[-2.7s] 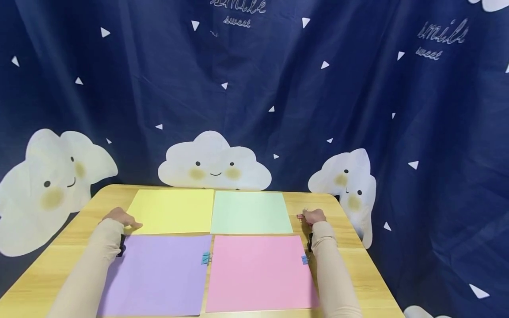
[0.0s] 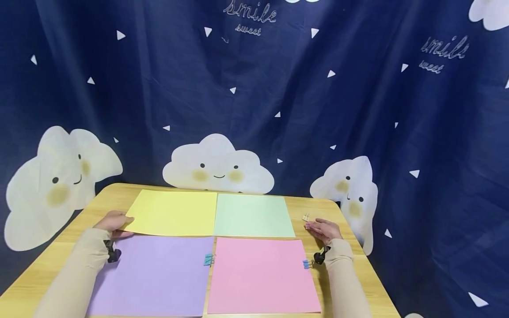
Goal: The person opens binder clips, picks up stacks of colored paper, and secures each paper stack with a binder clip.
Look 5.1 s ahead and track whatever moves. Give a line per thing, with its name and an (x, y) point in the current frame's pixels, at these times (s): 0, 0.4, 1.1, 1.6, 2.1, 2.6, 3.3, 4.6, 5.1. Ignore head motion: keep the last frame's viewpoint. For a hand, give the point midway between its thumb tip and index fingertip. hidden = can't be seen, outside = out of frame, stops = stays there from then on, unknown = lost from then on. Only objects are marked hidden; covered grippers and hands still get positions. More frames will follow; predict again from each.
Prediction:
yellow paper stack: (173, 213) (171, 213) (169, 213) (170, 210) (169, 209) (170, 209) (172, 209) (183, 206) (189, 207)
left hand: (127, 219) (123, 219) (122, 221) (122, 220) (122, 221) (122, 221) (123, 221) (136, 218) (143, 216)

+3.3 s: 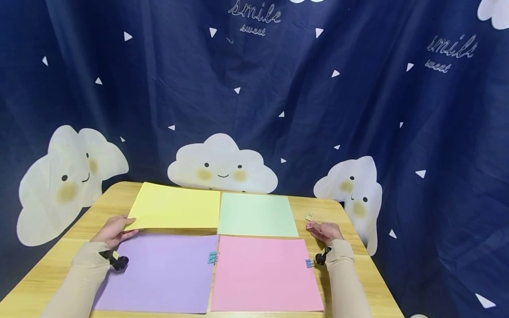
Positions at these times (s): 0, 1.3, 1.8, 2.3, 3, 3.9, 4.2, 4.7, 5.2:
yellow paper stack: (177, 208) (188, 205) (193, 205) (197, 203) (200, 203) (202, 204) (204, 205) stops
pink binder clip: (309, 226) (309, 227) (308, 226) (309, 226) (310, 224) (307, 217) (302, 217) (292, 215) (286, 214)
pink paper stack with blue clip: (265, 272) (265, 272) (265, 272) (265, 272) (265, 272) (263, 271) (259, 271) (250, 271) (248, 271)
left hand: (129, 218) (142, 216) (148, 214) (151, 212) (153, 213) (155, 214) (159, 214) stops
right hand: (309, 225) (311, 225) (309, 225) (315, 225) (310, 224) (309, 217) (305, 216) (298, 218) (294, 218)

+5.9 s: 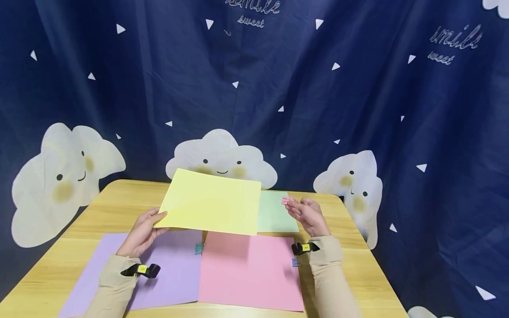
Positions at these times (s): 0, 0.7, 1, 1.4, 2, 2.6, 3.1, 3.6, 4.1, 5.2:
yellow paper stack: (212, 202) (217, 203) (218, 202) (221, 204) (223, 205) (224, 204) (224, 203) (226, 202) (229, 204) (226, 207)
pink binder clip: (285, 201) (274, 206) (272, 206) (270, 207) (268, 206) (269, 205) stops
left hand: (165, 211) (169, 210) (171, 210) (172, 211) (174, 211) (175, 212) (177, 212) stops
right hand: (294, 204) (284, 209) (281, 208) (280, 208) (278, 209) (277, 208) (273, 204) (269, 202) (266, 206) (266, 207)

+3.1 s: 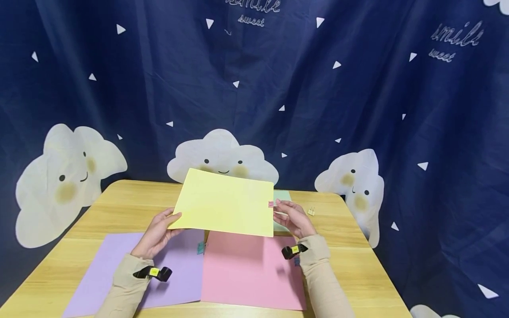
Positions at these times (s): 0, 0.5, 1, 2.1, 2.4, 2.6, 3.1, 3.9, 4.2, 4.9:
yellow paper stack: (226, 202) (228, 201) (230, 203) (227, 207) (227, 206) (225, 204) (216, 200) (201, 194) (196, 194) (187, 195)
pink binder clip: (271, 204) (272, 204) (275, 204) (274, 205) (273, 204) (271, 202) (262, 196) (246, 191) (241, 190) (231, 192)
left hand: (179, 212) (180, 211) (183, 212) (182, 209) (179, 207) (177, 206) (171, 204) (155, 199) (152, 200) (145, 200)
right hand: (274, 203) (270, 201) (268, 206) (268, 206) (270, 205) (266, 203) (254, 198) (240, 194) (236, 194) (227, 192)

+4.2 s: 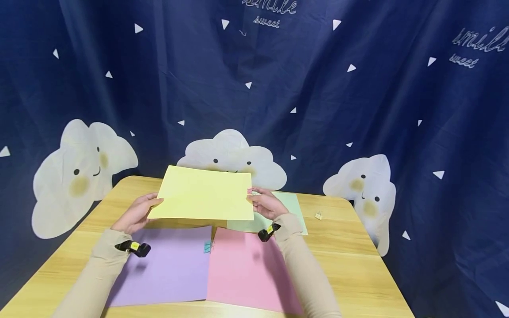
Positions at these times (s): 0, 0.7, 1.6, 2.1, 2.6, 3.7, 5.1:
yellow paper stack: (205, 193) (197, 194) (190, 203) (185, 206) stops
pink binder clip: (250, 191) (239, 192) (229, 202) (225, 203) stops
purple paper stack with teal clip: (154, 264) (154, 264) (154, 264) (154, 264) (154, 264) (158, 258) (171, 261)
pink paper stack with blue clip: (258, 268) (258, 268) (258, 268) (258, 268) (258, 268) (259, 268) (269, 270)
left hand: (162, 197) (155, 197) (144, 203) (141, 203) (139, 204) (188, 254) (197, 259)
right hand: (245, 194) (236, 193) (231, 202) (226, 204) (223, 206) (261, 258) (274, 258)

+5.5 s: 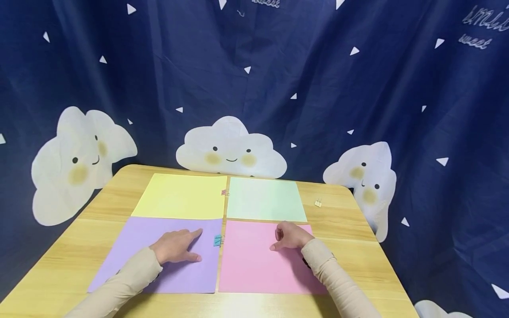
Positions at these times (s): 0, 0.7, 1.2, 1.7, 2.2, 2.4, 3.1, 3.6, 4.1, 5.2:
yellow binder clip: (318, 203) (318, 203) hidden hidden hidden hidden (320, 201) (316, 204) (306, 197) (307, 198)
purple paper stack with teal clip: (164, 255) (158, 244) stops
left hand: (198, 248) (209, 223) (222, 194) (228, 192) (234, 195) (234, 196) (236, 195) (237, 195) (236, 193) (238, 188)
right hand: (274, 246) (281, 216) (293, 194) (296, 195) (312, 195) (319, 197) (322, 196) (317, 204) (308, 197) (310, 197)

